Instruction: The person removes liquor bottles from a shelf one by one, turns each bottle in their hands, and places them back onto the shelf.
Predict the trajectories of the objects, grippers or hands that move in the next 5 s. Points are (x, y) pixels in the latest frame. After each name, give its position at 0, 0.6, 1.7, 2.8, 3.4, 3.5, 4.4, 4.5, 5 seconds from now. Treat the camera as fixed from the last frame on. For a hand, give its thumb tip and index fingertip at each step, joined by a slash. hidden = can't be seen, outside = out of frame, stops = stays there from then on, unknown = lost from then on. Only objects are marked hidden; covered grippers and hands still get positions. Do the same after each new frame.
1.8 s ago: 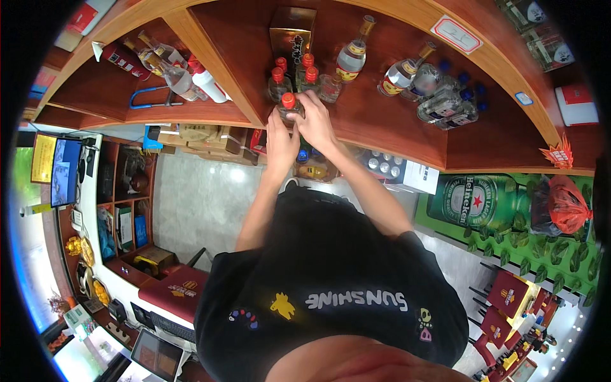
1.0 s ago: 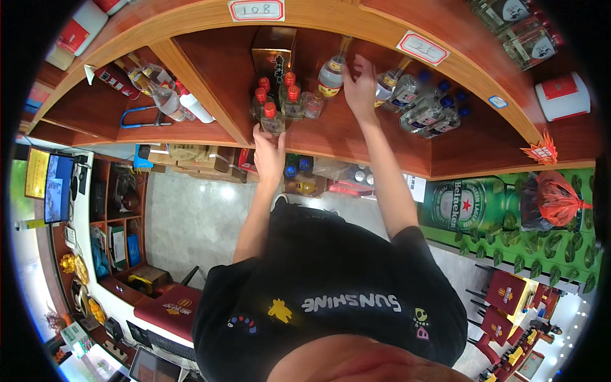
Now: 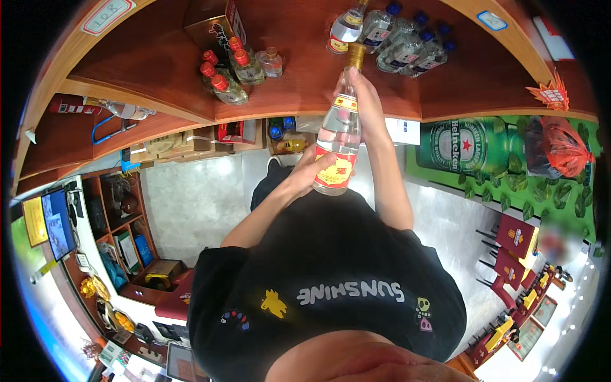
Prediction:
tall clear bottle with gold cap: (340, 136) (296, 154) (286, 200) hidden hidden hidden hidden hidden hidden
left hand: (334, 154)/(346, 144) (302, 174)/(302, 151) (273, 207)/(299, 203) unknown
right hand: (351, 69)/(339, 81) (310, 102)/(303, 111) (286, 163)/(278, 170) unknown

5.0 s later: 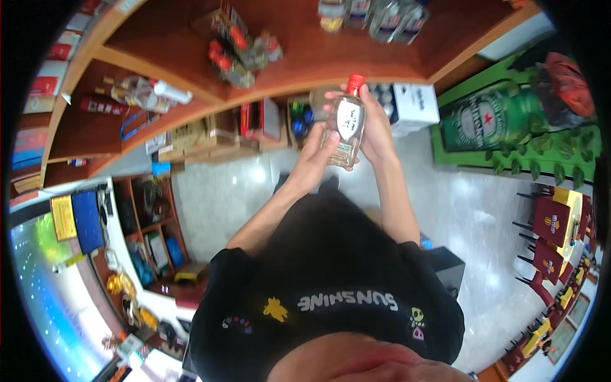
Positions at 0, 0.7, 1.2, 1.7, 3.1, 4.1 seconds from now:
small clear bottle with red cap: (347, 124) (300, 138) (267, 123) (252, 118) (207, 107) (193, 96)
left hand: (335, 131)/(341, 128) (290, 139)/(313, 138) (245, 118)/(291, 122) (257, 134)/(258, 118) (209, 104)/(207, 99) (156, 113)/(149, 114)
right hand: (365, 86)/(341, 87) (287, 118)/(295, 98) (275, 93)/(257, 90) (244, 109)/(246, 91) (193, 122)/(196, 92) unknown

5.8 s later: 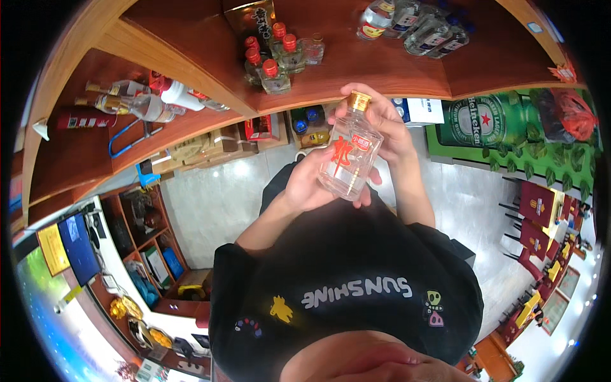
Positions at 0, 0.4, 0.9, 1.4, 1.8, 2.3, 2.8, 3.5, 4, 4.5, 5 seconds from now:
flat clear bottle with gold cap and red character: (350, 151) (357, 153) (359, 172) (257, 181) (187, 176) (169, 127) (179, 120) (173, 121) stops
left hand: (321, 137)/(370, 145) (347, 152)/(370, 149) (326, 173)/(378, 176) (236, 177)/(297, 175) (189, 171)/(213, 164) (185, 136)/(175, 126) (194, 124)/(183, 115) (226, 133)/(218, 125) (409, 78)/(425, 79) unknown
right hand: (371, 108)/(340, 85) (361, 123)/(347, 103) (368, 123)/(334, 132) (283, 146)/(247, 140) (186, 178)/(186, 147) (169, 138)/(172, 112) (186, 125)/(183, 107) (273, 149)/(273, 141) (416, 118)/(417, 113) unknown

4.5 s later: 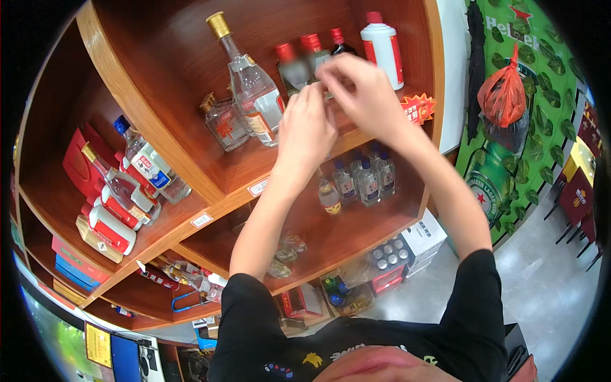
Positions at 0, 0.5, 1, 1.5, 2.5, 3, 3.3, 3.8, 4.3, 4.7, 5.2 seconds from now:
small clear bottle with red cap: (293, 70) (301, 77) (325, 79) (436, 183) (421, 272) (418, 277) (419, 281) (420, 293) (413, 303) (411, 296) (391, 281)
left hand: (330, 105)/(324, 92) (348, 115)/(329, 98) (333, 106)/(302, 83) (427, 207)/(413, 173) (411, 269)/(419, 267) (404, 274)/(419, 270) (407, 276)/(420, 273) (409, 289)/(426, 286) (403, 299)/(418, 299) (390, 293)/(420, 289) (377, 280)/(393, 279)
right hand: (330, 80)/(327, 74) (290, 57)/(295, 41) (316, 66)/(318, 47) (451, 175)/(454, 136) (420, 245)/(406, 243) (421, 255)/(406, 251) (425, 260)/(410, 257) (427, 275)/(409, 274) (413, 291)/(409, 285) (416, 281)/(408, 278) (395, 275)/(388, 265)

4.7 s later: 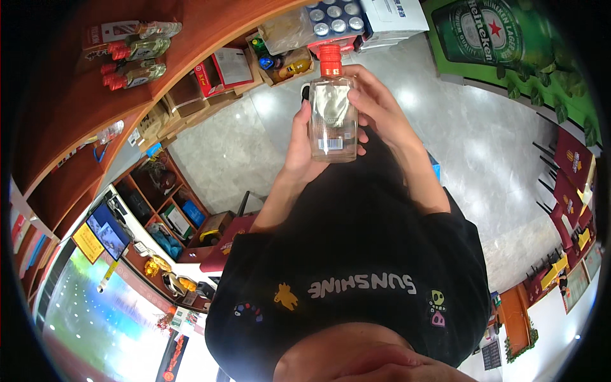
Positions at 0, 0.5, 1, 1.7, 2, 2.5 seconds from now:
small clear bottle with red cap: (333, 111) (304, 74) (236, 40) (198, 28) (186, 29) (182, 31)
left hand: (296, 98)/(354, 100) (276, 71)/(311, 68) (253, 51)/(243, 37) (203, 40)/(186, 36) (205, 41)/(175, 40) (202, 45)/(179, 47)
right hand: (346, 91)/(335, 75) (309, 66)/(303, 45) (238, 30)/(238, 8) (200, 33)/(200, 12) (190, 32)/(186, 14) (194, 31)/(193, 12)

